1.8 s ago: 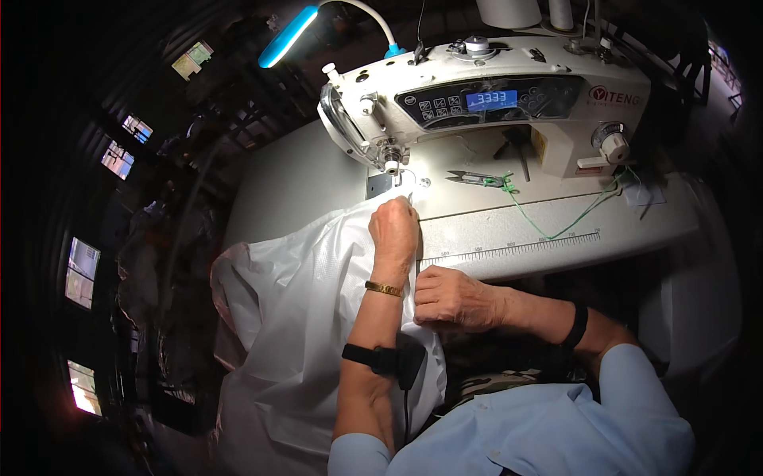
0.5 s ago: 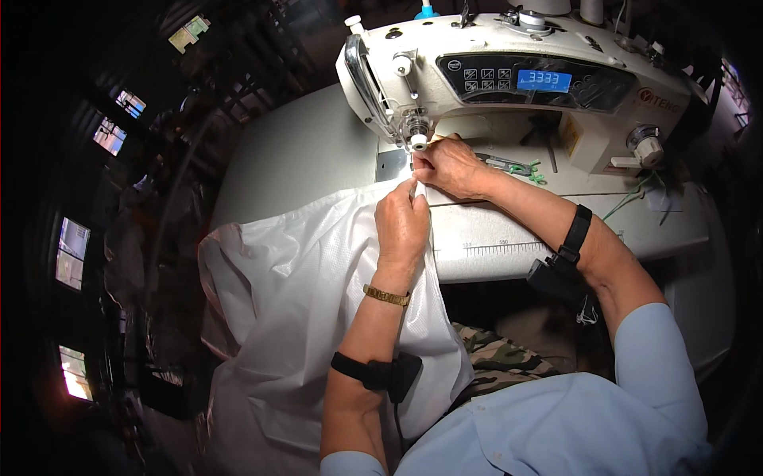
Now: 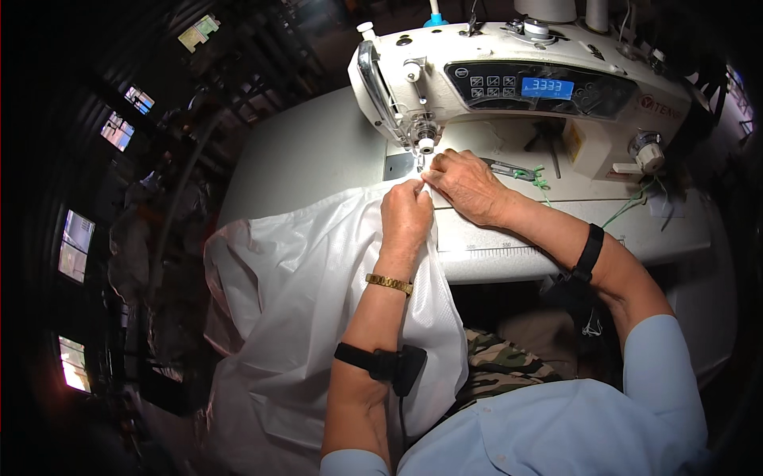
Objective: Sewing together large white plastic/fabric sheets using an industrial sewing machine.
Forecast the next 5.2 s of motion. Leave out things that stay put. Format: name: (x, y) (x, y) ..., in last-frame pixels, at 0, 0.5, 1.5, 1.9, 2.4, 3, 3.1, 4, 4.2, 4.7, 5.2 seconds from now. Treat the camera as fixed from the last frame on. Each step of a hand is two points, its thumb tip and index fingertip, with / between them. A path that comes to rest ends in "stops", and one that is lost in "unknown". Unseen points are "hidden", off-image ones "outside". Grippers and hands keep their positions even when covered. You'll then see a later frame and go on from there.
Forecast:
large white woven plastic sheet: (308, 303) (305, 308) (312, 328) (338, 343) (343, 346) (339, 359) (338, 361) (341, 361) (335, 362) (360, 320) (354, 296)
left hand: (422, 192)/(418, 183) (428, 198)/(421, 184) (420, 208)/(414, 200) (435, 370)/(419, 363) (390, 389)/(381, 378) (423, 388)/(420, 376) (414, 386)/(411, 375) (426, 364)/(428, 363) (427, 363)/(426, 361) (391, 385)/(385, 393) (416, 385)/(414, 383)
right hand: (440, 186)/(432, 180) (436, 182)/(437, 176) (461, 269)/(452, 248) (454, 367)/(457, 342) (491, 353)/(497, 356) (467, 345)/(469, 341) (454, 352)/(456, 352) (436, 419)/(447, 408) (472, 357)/(492, 350) (462, 398)/(469, 392) (428, 413)/(435, 402)

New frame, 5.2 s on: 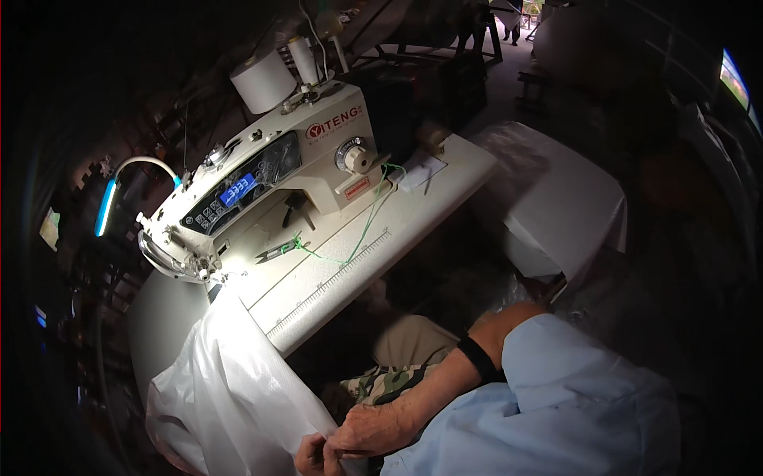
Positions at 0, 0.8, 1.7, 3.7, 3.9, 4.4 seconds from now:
large white woven plastic sheet: (232, 399) (216, 421) (247, 458) (222, 406) (221, 408) (219, 431)
left hand: (328, 441)/(328, 440) (268, 457)/(266, 457) (321, 448)/(304, 438) (295, 401)/(293, 408) (283, 380)/(280, 388) (246, 322)/(245, 328)
right hand: (351, 454)/(348, 444) (288, 472)/(281, 468) (280, 377)/(273, 372) (251, 325)/(243, 298) (252, 326)/(244, 299) (256, 316)/(242, 297)

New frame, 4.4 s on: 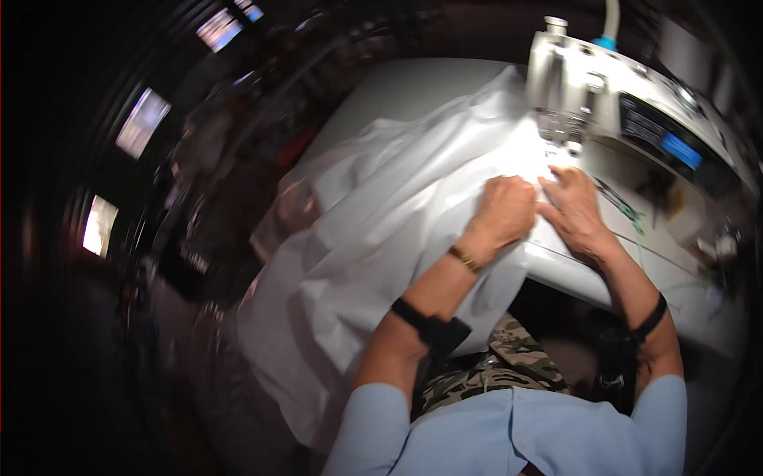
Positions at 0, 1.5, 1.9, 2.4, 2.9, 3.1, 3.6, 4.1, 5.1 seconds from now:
large white woven plastic sheet: (381, 238) (445, 266) (474, 247) (457, 262) (471, 252) (471, 253) (475, 247) (449, 242) (434, 265)
left hand: (528, 204)/(519, 205) (350, 323)/(351, 324) (378, 371)/(344, 360) (418, 390)/(419, 386) (434, 394)/(438, 395) (410, 391)/(411, 390) (336, 306)/(334, 302) (364, 263)/(361, 268) (456, 348)/(447, 331)
right hand: (538, 209)/(542, 180) (577, 183)/(573, 156) (588, 177)/(582, 150) (592, 172)/(586, 147) unknown

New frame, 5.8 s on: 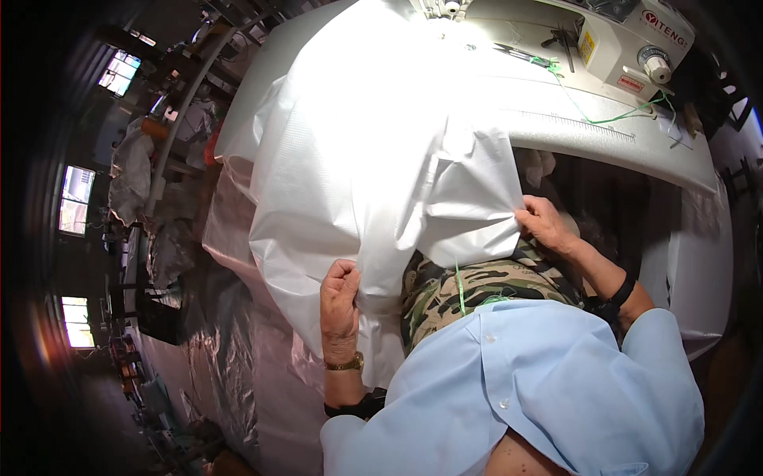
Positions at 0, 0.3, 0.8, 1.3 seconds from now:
large white woven plastic sheet: (364, 178) (351, 190) (342, 199) (340, 196)
left hand: (355, 269)/(358, 268) (365, 263)/(368, 263) (374, 252)/(378, 255) (377, 241)/(381, 246)
right hand: (509, 212)/(509, 208) (479, 198)/(483, 193) (430, 226)/(422, 216) (427, 237)/(415, 227)

